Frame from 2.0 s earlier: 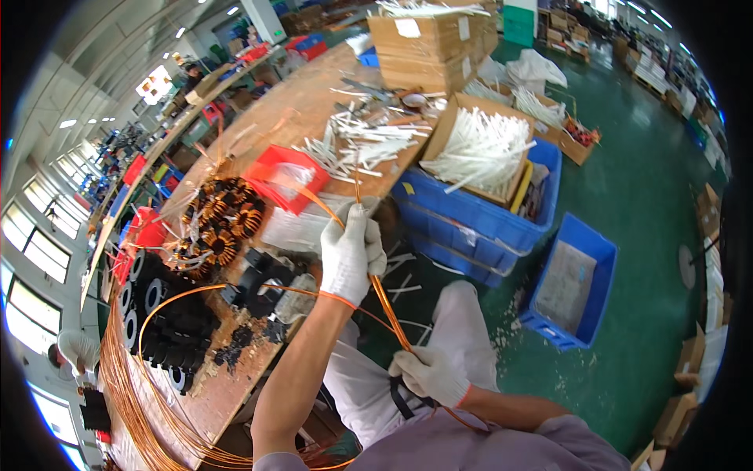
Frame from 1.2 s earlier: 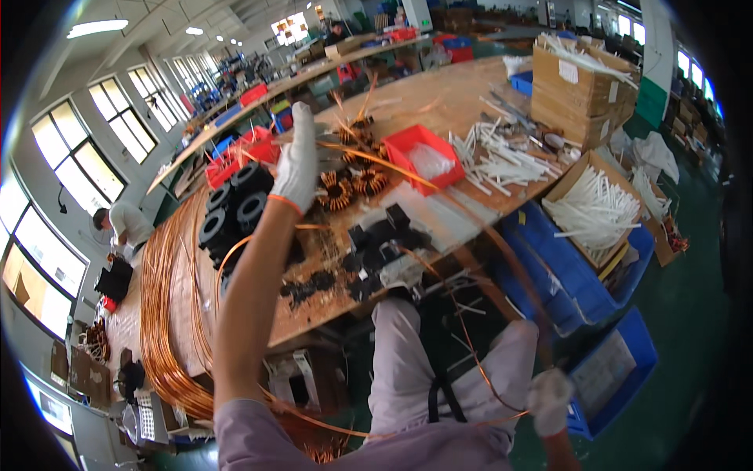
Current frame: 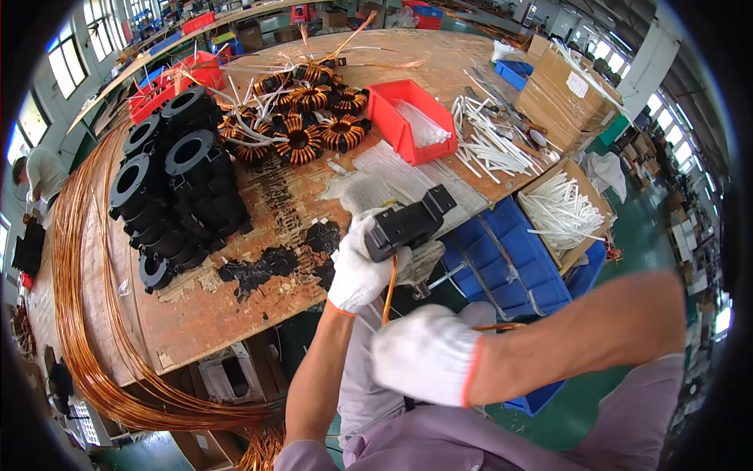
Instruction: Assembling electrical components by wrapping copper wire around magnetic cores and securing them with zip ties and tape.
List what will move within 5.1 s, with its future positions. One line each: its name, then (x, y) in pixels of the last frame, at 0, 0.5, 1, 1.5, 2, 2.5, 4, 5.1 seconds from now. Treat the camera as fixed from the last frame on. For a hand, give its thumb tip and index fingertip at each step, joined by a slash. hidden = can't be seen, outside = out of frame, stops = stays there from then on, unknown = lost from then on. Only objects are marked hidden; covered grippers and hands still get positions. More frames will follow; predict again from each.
long copper wire strands: (389, 294) (391, 194) (449, 193) (449, 188) (442, 318) (413, 317) (499, 45) (469, 342)
metal hook tool with orange tip: hidden hidden (475, 118) (413, 251) (484, 407) hidden (419, 254) (563, 404)
left hand: (405, 257)/(396, 222) (376, 230)/(402, 239) (359, 213)/(374, 215) (421, 186)/(414, 197) (515, 133)/(516, 127) (369, 85)/(348, 109) (370, 93)/(374, 124) (430, 325)/(412, 321)
right hand: (402, 359)/(412, 353) (397, 190)/(400, 190) (486, 180)/(484, 168) (434, 280)/(427, 282) (494, 428)/(491, 424) outside (437, 288)/(429, 287) (547, 428)/(539, 430)

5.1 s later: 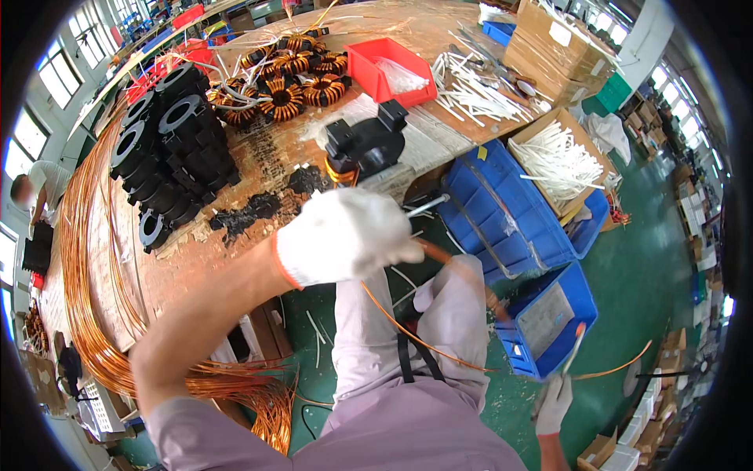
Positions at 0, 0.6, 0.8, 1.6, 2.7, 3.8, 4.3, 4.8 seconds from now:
long copper wire strands: (441, 256) (451, 87) (424, 265) (415, 54) (431, 18) outside (455, 254) (372, 51)
metal hook tool with orange tip: (569, 361) (418, 203) (485, 384) (437, 310) (399, 219) (393, 264) (498, 358) (410, 246)
left hand: (396, 236)/(378, 232) (444, 55)/(412, 70) (508, 103)/(488, 78) (282, 58)/(300, 92) (330, 8)/(318, 25) (337, 21)/(340, 59) (225, 4)/(224, 44) (317, 11)/(323, 54)
right hand: (553, 388)/(545, 391) (442, 256)/(445, 250) (490, 405)/(493, 403) (456, 340)/(450, 327) (420, 261)/(414, 225) (437, 302)/(416, 289) (527, 381)/(499, 377) (440, 272)/(419, 248)

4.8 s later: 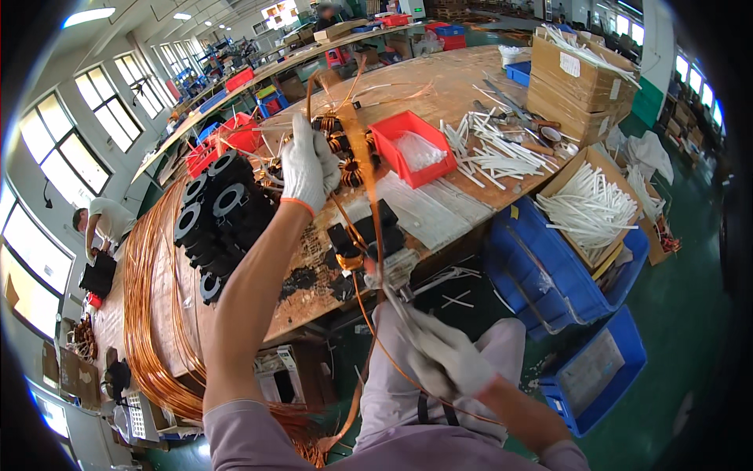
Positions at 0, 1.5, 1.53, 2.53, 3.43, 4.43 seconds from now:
long copper wire strands: (359, 147) (436, 357) (430, 361) (431, 289) (475, 351) (365, 151)
metal hook tool with orange tip: (404, 316) outside outside (453, 423) (510, 437) (375, 297)
left hand: (306, 121)/(318, 158) (320, 204)/(334, 190) (381, 255)/(404, 220) (435, 167)/(421, 185) (420, 330)/(422, 292) (327, 178)/(326, 197)
right hand: (428, 338)/(415, 316) (522, 463)/(497, 456) outside/(499, 469) (497, 435)/(464, 430) (523, 447)/(506, 451) (381, 269)/(362, 284)

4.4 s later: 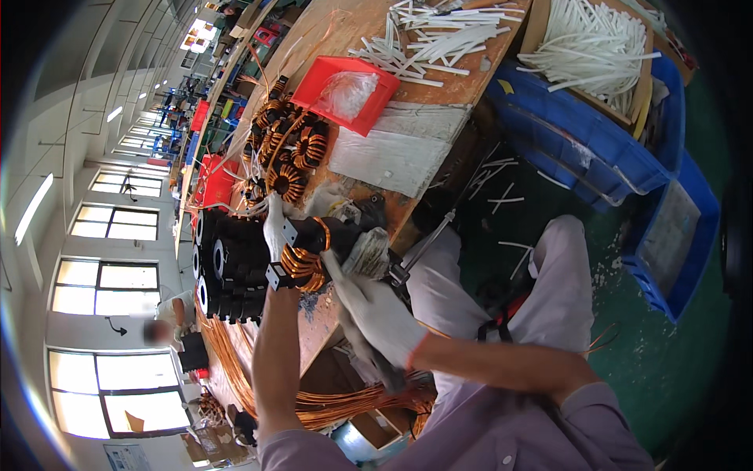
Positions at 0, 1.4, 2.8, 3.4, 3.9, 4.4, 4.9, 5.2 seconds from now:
long copper wire strands: (288, 141) (363, 274) (547, 321) (557, 318) (494, 322) (643, 372) (636, 398) (651, 392)
metal hook tool with orange tip: (351, 312) (435, 333) hidden hidden hidden hidden hidden hidden
white insulating sleeve: hidden hidden hidden (538, 96) (599, 349) (640, 393) (649, 405) (660, 414)
left hand: (272, 194)/(284, 211) (258, 201)/(275, 198) (519, 328)/(524, 324) (523, 323)/(525, 322) (560, 355)/(562, 347) (630, 400)/(608, 410) (637, 404)/(622, 402) (638, 403)/(628, 403)
right hand: (340, 283)/(335, 303) (448, 352)/(443, 357) (654, 283)/(655, 280) (549, 107)/(541, 96) (571, 358)/(576, 344) (621, 398)/(628, 398) (624, 407)/(642, 392) (643, 408)/(659, 394)

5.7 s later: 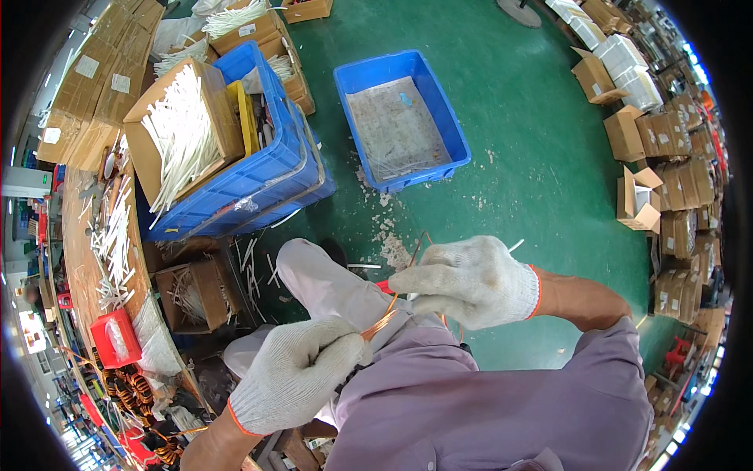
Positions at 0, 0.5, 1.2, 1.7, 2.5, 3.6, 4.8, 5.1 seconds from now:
long copper wire strands: (382, 320) (378, 325) (369, 331) (311, 360) (213, 410) (186, 426) (182, 416) (150, 420)
white insulating sleeve: (468, 276) (454, 280) (434, 282) (400, 296) (320, 346) (224, 406) (133, 376) (133, 376)
left hand: (351, 345)/(359, 358) (356, 346)/(360, 350) (353, 337)/(345, 317) (291, 383)/(294, 379) (302, 364)/(301, 363) (159, 425)/(158, 428) stops
right hand: (421, 310)/(397, 283) (403, 325)/(387, 296) (373, 348)/(321, 286) (354, 365)/(329, 331) (330, 360)/(314, 347) (228, 409)/(237, 413) (176, 402)/(180, 396) (151, 410)/(147, 409)

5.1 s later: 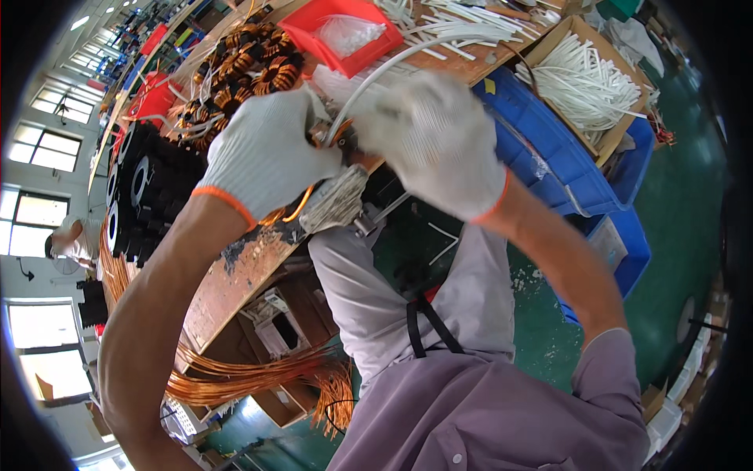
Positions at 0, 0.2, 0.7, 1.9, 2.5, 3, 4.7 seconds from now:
black ring core with mounting feet: (292, 198) (293, 196) (274, 193) (293, 167) (309, 168) (310, 168) (282, 177)
long copper wire strands: (341, 132) (425, 111) (425, 100) (367, 112) (383, 126) (387, 125) (352, 125)
white insulating sleeve: (402, 55) (422, 89) (416, 74) (375, 91) (382, 102) (385, 109) hidden
metal vise handle: (388, 208) (389, 213) (400, 197) (359, 252) (358, 253) (377, 239) (375, 241)
left hand: (334, 155)/(298, 132) (334, 156)/(302, 130) (311, 155)/(282, 123) (327, 155)/(301, 154) (339, 168)/(306, 161) (340, 165)/(311, 159) (325, 275)/(305, 223)
right hand: (372, 136)/(372, 126) (398, 189)/(414, 196) (369, 242)/(359, 228) (365, 274)/(364, 271) (336, 290)/(327, 277) (366, 260)/(374, 243) (382, 262)/(370, 248)

